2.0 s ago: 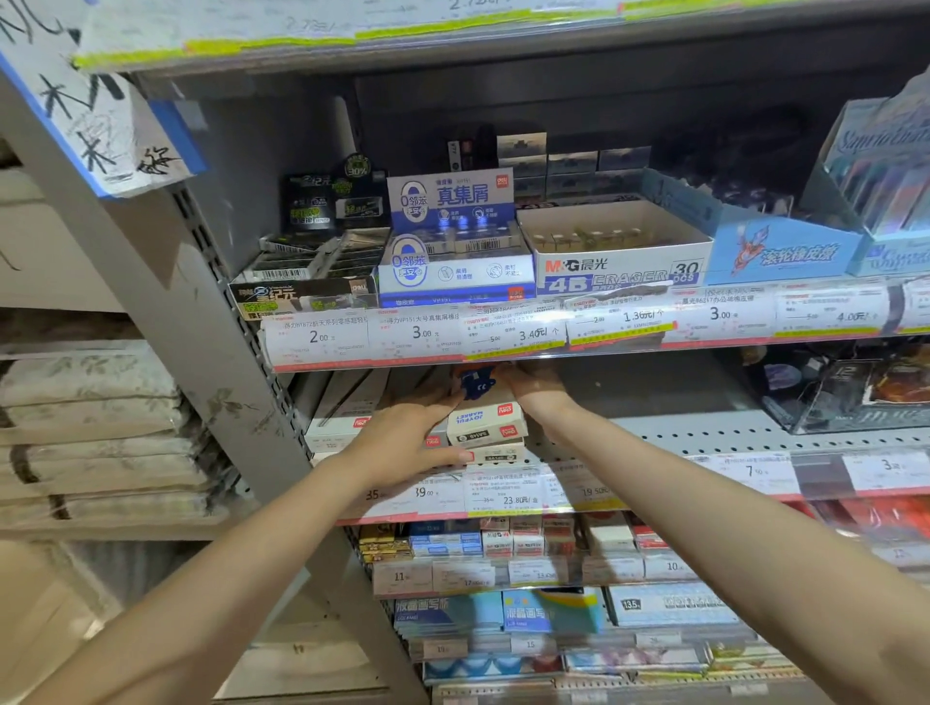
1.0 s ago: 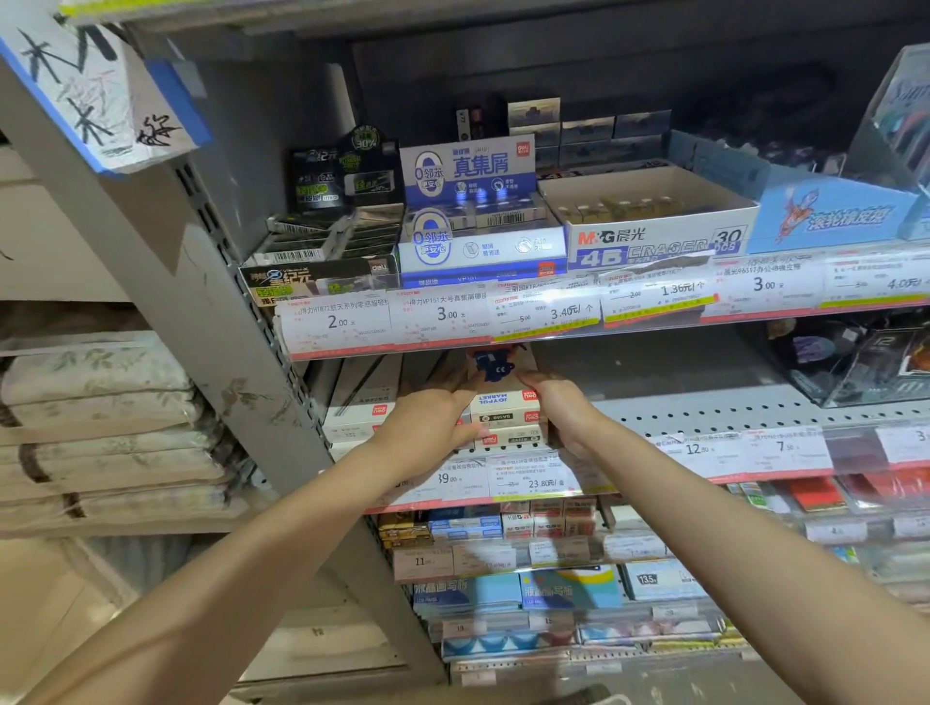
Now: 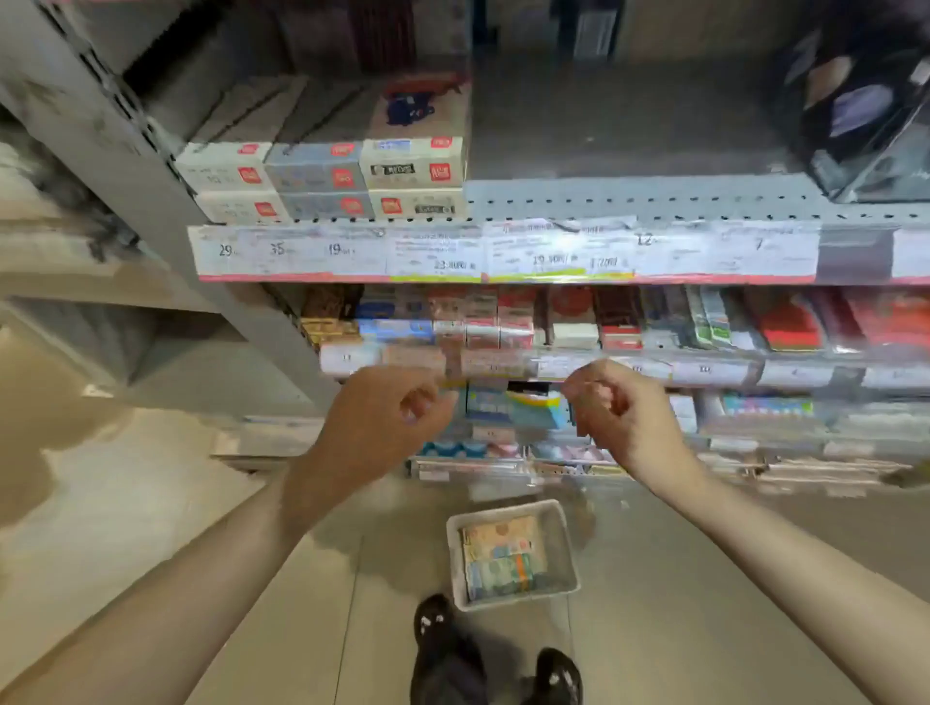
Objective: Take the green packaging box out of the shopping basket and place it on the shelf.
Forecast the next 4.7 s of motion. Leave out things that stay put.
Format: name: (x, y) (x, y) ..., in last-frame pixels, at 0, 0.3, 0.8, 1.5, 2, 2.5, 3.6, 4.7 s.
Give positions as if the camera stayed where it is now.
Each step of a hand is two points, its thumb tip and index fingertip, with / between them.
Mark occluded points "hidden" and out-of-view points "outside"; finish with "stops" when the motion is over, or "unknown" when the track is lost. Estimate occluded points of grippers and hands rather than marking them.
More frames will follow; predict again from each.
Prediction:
green pencil boxes with orange stripe: (501, 574) (501, 574) (501, 574) (503, 573) (504, 576) (506, 581) (507, 569) (463, 492)
left hand: (449, 396)/(433, 415) (473, 492)/(454, 509) (476, 553)/(470, 550) (498, 587)/(498, 562) (507, 594)/(499, 554) (510, 597)/(507, 563) (505, 580)/(506, 559) (478, 468)/(466, 430)
right hand: (568, 390)/(563, 400) (562, 516)/(558, 511) (543, 564)/(539, 556) (528, 582)/(527, 581) (535, 586)/(523, 579) (533, 588)/(527, 578) (510, 594)/(516, 577) (498, 469)/(498, 440)

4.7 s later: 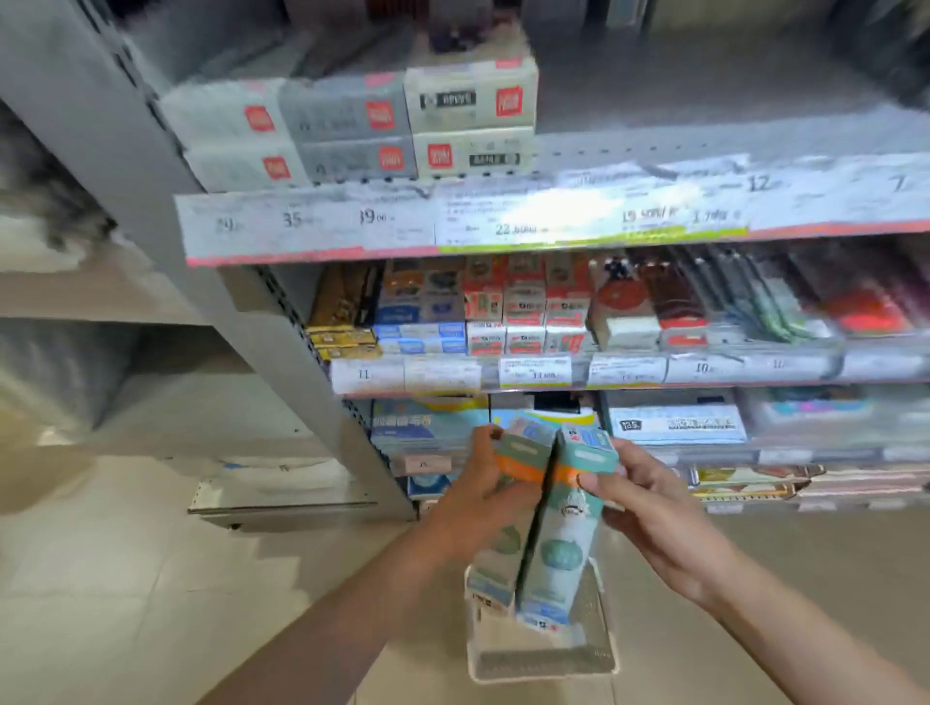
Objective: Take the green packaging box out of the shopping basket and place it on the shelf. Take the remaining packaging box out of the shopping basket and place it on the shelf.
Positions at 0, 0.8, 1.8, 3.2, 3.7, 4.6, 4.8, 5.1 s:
green pencil boxes with orange stripe: (541, 520) (807, 249) (864, 49) (900, 42) outside hidden hidden hidden
left hand: (542, 489)/(519, 444) (781, 190)/(751, 153) (803, 53)/(772, 88) (879, 120)/(855, 90) (879, 57)/(838, 31) (510, 589)/(499, 591) (506, 614)/(498, 607) (513, 635)/(509, 615)
right hand: (573, 488)/(568, 451) (882, 139)/(865, 77) (856, 160)/(807, 54) outside/(892, 83) outside (580, 590)/(584, 575) (574, 610)/(573, 594) (566, 624)/(566, 611)

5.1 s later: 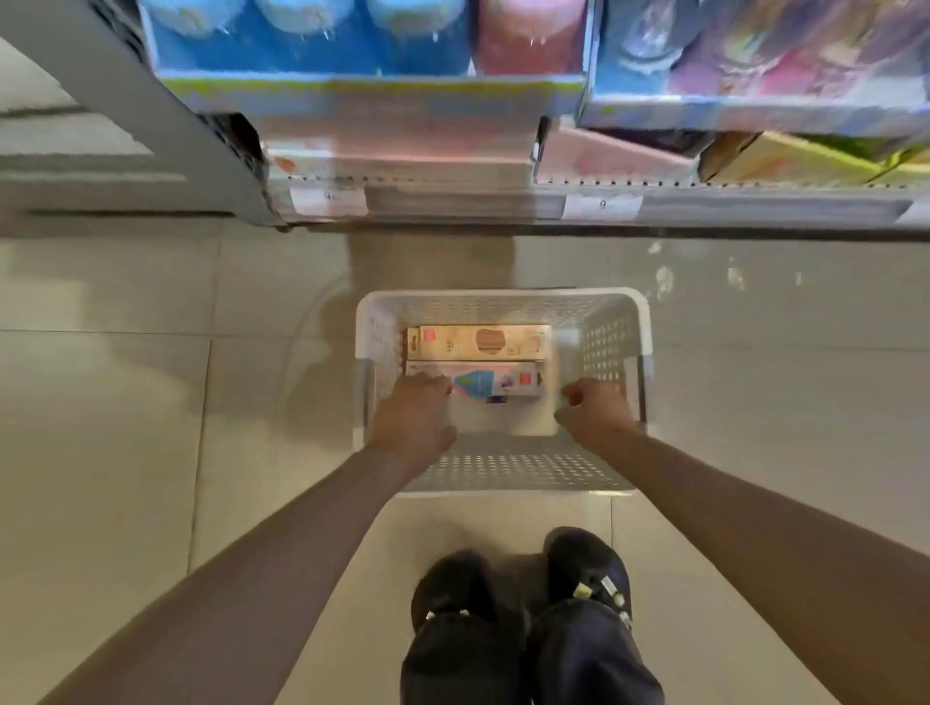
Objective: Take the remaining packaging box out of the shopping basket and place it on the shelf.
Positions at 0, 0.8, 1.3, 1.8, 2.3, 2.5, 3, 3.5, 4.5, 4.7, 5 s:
pink, white and blue pencil boxes: (474, 382) (479, 380) (485, 382) (494, 374) (418, 333) (360, 352) (363, 396) (361, 393) hidden hidden hidden
left hand: (451, 424)/(450, 391) (449, 429)/(463, 371) (482, 400)/(482, 360) (515, 407)/(513, 364) (443, 375)/(433, 326) (386, 378)/(353, 345) (381, 427)/(372, 400) (375, 417)/(358, 393) unknown
right hand: (558, 410)/(560, 388) (509, 393)/(516, 380) (516, 388)/(517, 368) (507, 377)/(501, 348) (524, 373)/(514, 342) (534, 354)/(542, 338) (491, 339)/(520, 342) (506, 358)/(517, 340) unknown

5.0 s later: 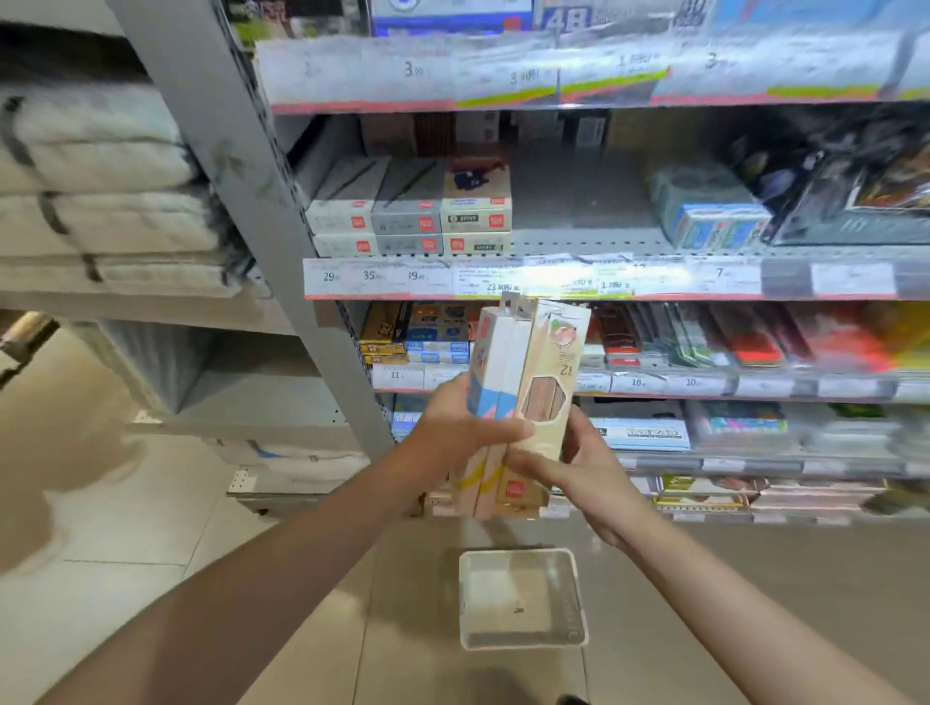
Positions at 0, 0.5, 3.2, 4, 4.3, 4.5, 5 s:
green pencil boxes with orange stripe: (708, 206) (708, 206) (708, 206) (708, 206) (708, 206) (708, 206) (682, 221)
pink, white and blue pencil boxes: (491, 407) (525, 311) (533, 195) (531, 211) (536, 211) (534, 188) (522, 188)
tan HB pencil boxes: (541, 407) (686, 299) (610, 189) (597, 173) (603, 172) (616, 174) (617, 177)
left hand: (530, 432)/(526, 392) (582, 299)/(565, 307) (581, 255)/(579, 199) (543, 239)/(550, 183) (562, 242)/(542, 213) (593, 253)/(582, 202) (602, 241)/(583, 208)
right hand: (505, 463)/(524, 406) (629, 345)/(602, 341) (620, 210)/(615, 227) (576, 236)/(564, 203) (577, 239)/(572, 218) (621, 182)/(630, 187) (655, 191)/(655, 168)

